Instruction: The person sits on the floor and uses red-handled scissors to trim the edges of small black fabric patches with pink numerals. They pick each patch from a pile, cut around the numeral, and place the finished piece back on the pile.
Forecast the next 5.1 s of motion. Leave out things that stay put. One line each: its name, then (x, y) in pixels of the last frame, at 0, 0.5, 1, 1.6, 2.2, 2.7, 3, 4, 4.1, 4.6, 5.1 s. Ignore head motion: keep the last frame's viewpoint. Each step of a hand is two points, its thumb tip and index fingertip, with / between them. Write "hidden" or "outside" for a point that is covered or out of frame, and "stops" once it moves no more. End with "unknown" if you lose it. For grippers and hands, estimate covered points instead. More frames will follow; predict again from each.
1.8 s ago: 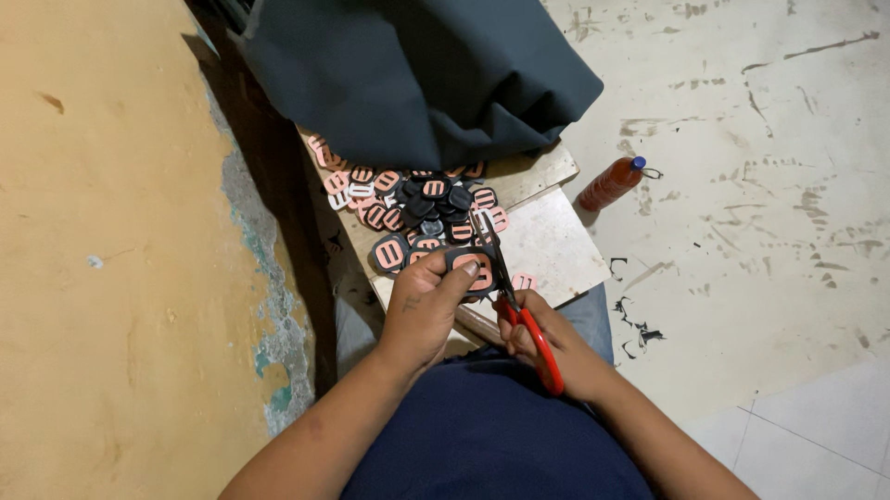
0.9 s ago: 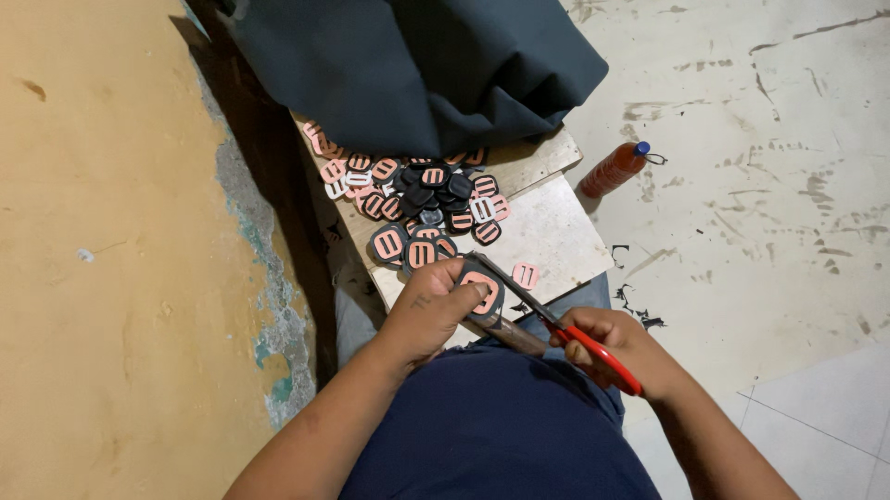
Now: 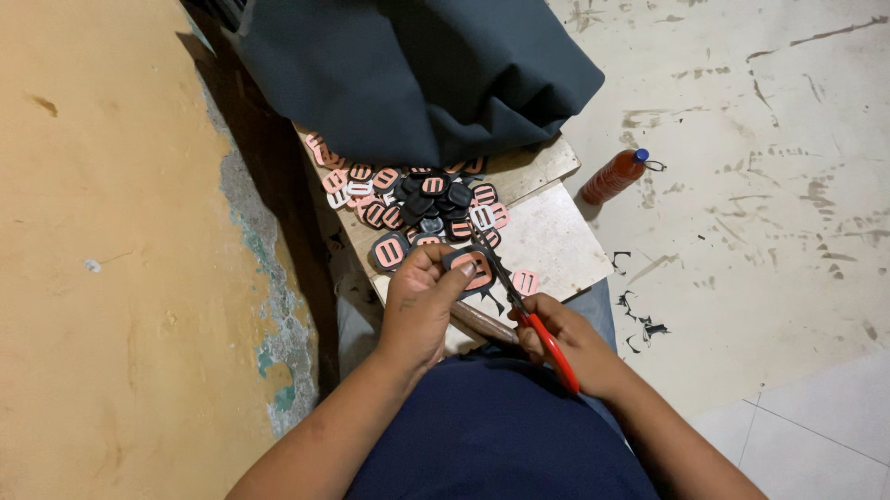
red-handled scissors: (524, 312) (533, 308) (523, 314) (531, 312) (527, 317) (546, 326) (540, 315) (545, 331) (545, 329) (527, 325) (520, 316)
black patch with pink numeral: (470, 269) (463, 279) (468, 279) (470, 279) (471, 284) (473, 288) (475, 283) (477, 303) (477, 303) (437, 269) (438, 278)
left hand: (468, 264)/(465, 256) (470, 276)/(470, 260) (476, 284)/(483, 279) (480, 285)/(484, 278) (481, 288)/(486, 280) (482, 292)/(489, 278) (484, 291)/(490, 276) (481, 311)/(494, 299) (480, 310)/(487, 297) (439, 272)/(407, 227) (455, 215)/(455, 204)
right hand: (521, 334)/(514, 324) (531, 330)/(525, 323) (518, 339)/(517, 327) (528, 338)/(521, 323) (528, 339)/(517, 332) (548, 350)/(548, 346) (536, 341)/(532, 330) (549, 355)/(547, 348) (547, 353)/(550, 349) (522, 345)/(526, 345) (540, 336)/(512, 337)

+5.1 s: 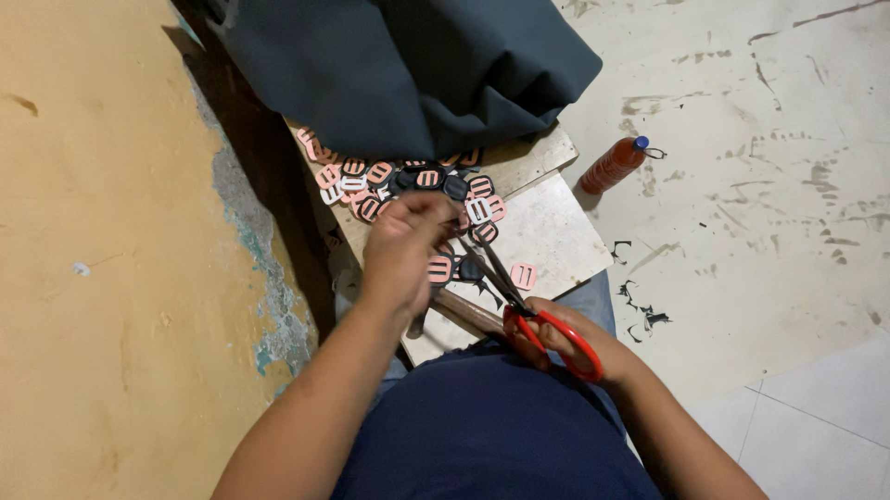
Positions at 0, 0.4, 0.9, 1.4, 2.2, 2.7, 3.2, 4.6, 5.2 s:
red-handled scissors: (520, 308) (516, 302) (519, 305) (521, 309) (525, 307) (576, 303) (553, 293) (539, 312) (565, 272)
black patch with pink numeral: hidden hidden hidden hidden hidden (505, 285) (494, 279) (480, 272) (512, 299)
left hand: (452, 208)/(452, 197) (486, 184)/(489, 181) (462, 174)/(455, 163) (461, 169)/(452, 156) (464, 183)/(461, 183) (497, 293)/(503, 272) (498, 282)/(495, 268) (486, 263)/(495, 269) (518, 304)/(522, 298)
right hand: (540, 329)/(512, 329) (515, 314)/(506, 329) (519, 311)/(503, 327) (522, 316)/(501, 333) (526, 314)/(506, 329) (565, 309)/(549, 319) (535, 311)/(539, 309) (540, 330)/(534, 329) (532, 316)/(538, 290)

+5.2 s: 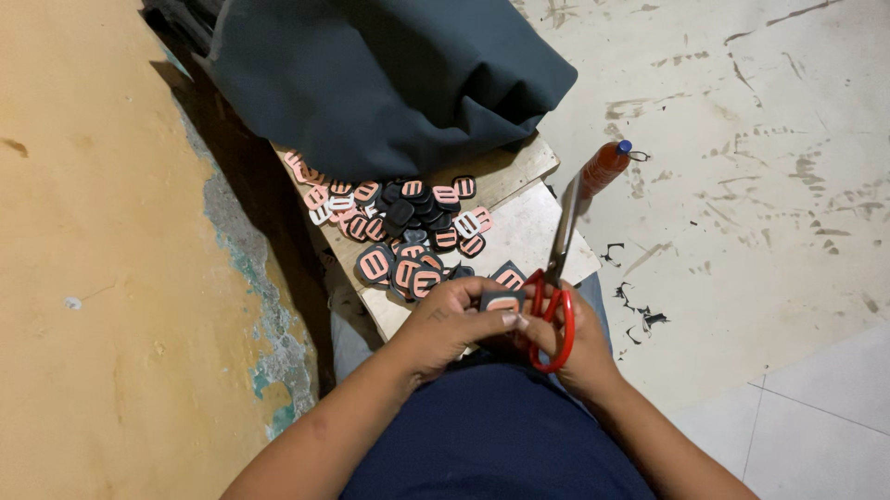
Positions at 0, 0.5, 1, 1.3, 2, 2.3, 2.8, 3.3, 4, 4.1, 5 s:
red-handled scissors: (553, 278) (516, 306) (518, 309) (533, 319) (517, 323) (516, 309) (522, 318) (540, 309) (520, 319) (521, 319) (553, 318)
black patch with pink numeral: (502, 307) (472, 274) (469, 277) (469, 281) (444, 246) (469, 273) (468, 284) (466, 281) (471, 290) (473, 292) (446, 281)
left hand: (508, 312)/(512, 306) (479, 267)/(491, 269) (476, 272)/(486, 272) (477, 278)/(487, 281) (453, 247)/(459, 242) (478, 271)/(486, 270) (478, 282)/(487, 283) (479, 283)/(479, 269) (487, 289)/(492, 283) (487, 289)/(492, 283) (459, 293)/(455, 277)
right hand: (523, 323)/(528, 297) (509, 333)/(504, 320) (529, 332)/(512, 329) (537, 347)/(529, 335) (522, 352)/(514, 339) (519, 329)/(508, 327) (529, 339)/(518, 335) (543, 332)/(536, 330) (516, 344)/(512, 327) (517, 344)/(514, 328) (552, 340)/(549, 338)

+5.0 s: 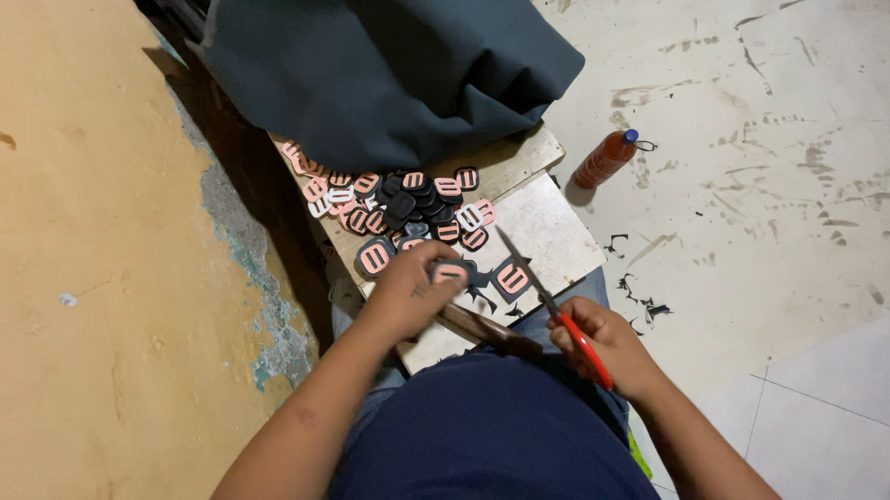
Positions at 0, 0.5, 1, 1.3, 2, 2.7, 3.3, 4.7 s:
red-handled scissors: (556, 311) (546, 281) (528, 255) (530, 255) (549, 246) (543, 265) (531, 282) (528, 300)
black patch with pink numeral: (448, 275) (414, 274) stops
black patch with pink numeral: (512, 278) (512, 278) (506, 275) (508, 275) (522, 273) (490, 261) (497, 247) (486, 266)
left hand: (461, 286)/(457, 270) (457, 288)/(445, 280) (429, 272)/(419, 268) (429, 265)/(418, 263) (416, 402)/(405, 382) (495, 255)/(498, 251) (495, 238)/(486, 231) (493, 263)/(501, 257)
right hand: (555, 334)/(552, 331) (536, 319)/(557, 301) (515, 288)/(542, 266) (517, 285)/(546, 269) (535, 278)/(560, 261) (530, 290)/(529, 279) (522, 306)/(516, 293) (528, 327)/(520, 310)

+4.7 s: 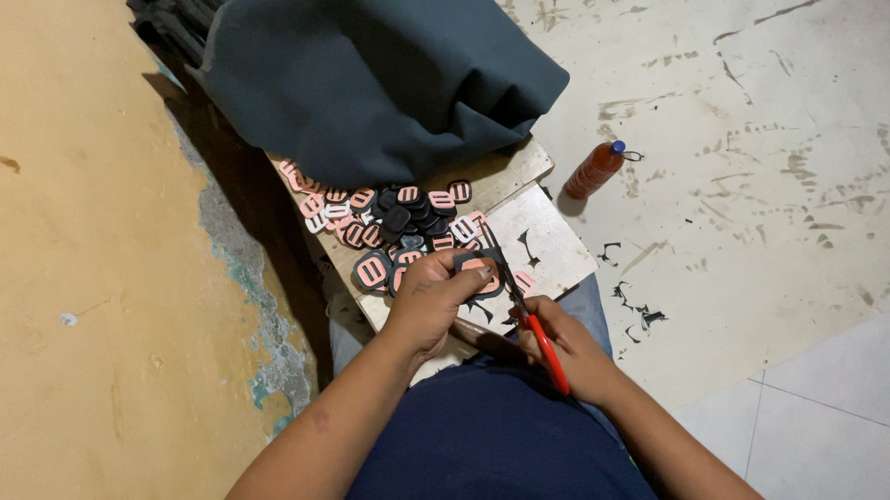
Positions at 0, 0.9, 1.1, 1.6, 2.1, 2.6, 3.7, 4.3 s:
red-handled scissors: (523, 308) (545, 323) (546, 330) (519, 314) (527, 323) (538, 334) (549, 286) (532, 299)
black patch with pink numeral: (478, 274) (466, 287) (468, 282) (475, 288) (476, 297) (470, 304) (490, 295) (465, 287)
left hand: (487, 273)/(494, 267) (474, 287)/(477, 276) (479, 283)/(484, 269) (484, 281)/(490, 271) (484, 286)/(493, 285) (481, 303)/(484, 305) (496, 304)/(499, 295) (477, 300)/(483, 287)
right hand: (523, 335)/(515, 319) (548, 354)/(547, 345) (533, 357)/(533, 328) (519, 338)/(511, 325) (529, 347)/(519, 342) (541, 364)/(545, 359) (519, 327)/(530, 301) (515, 334)/(522, 313)

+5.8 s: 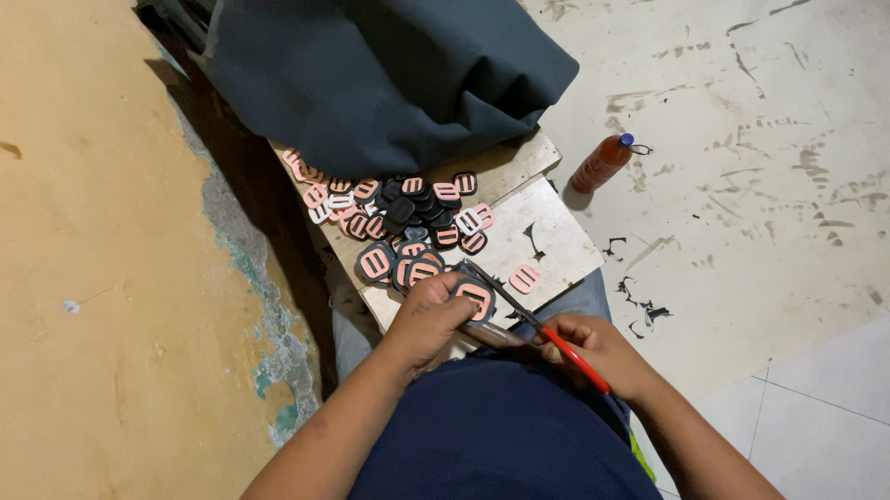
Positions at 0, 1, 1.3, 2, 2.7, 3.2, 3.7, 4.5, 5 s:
red-handled scissors: (537, 324) (523, 328) (528, 278) (538, 261) (545, 256) (546, 247) (541, 240) (536, 192) (528, 193)
black patch with pink numeral: (471, 299) (434, 268) stops
pink slotted numeral piece: (524, 279) (524, 279) (524, 279) (523, 275) hidden hidden hidden (504, 177) (501, 178)
left hand: (475, 304)/(489, 292) (433, 271)/(435, 259) (482, 301)/(495, 277) (421, 310)/(426, 314) (407, 303)/(415, 314) (411, 292)/(417, 304) (412, 287)/(418, 299) (414, 290)/(420, 299) (392, 272)/(374, 260)
right hand: (542, 349)/(539, 347) (530, 352)/(518, 344) (530, 305)/(544, 277) (534, 286)/(555, 263) (539, 279)/(564, 260) (538, 268)/(565, 247) (530, 260)/(556, 241) (539, 216)/(562, 194) (514, 241)/(532, 215)

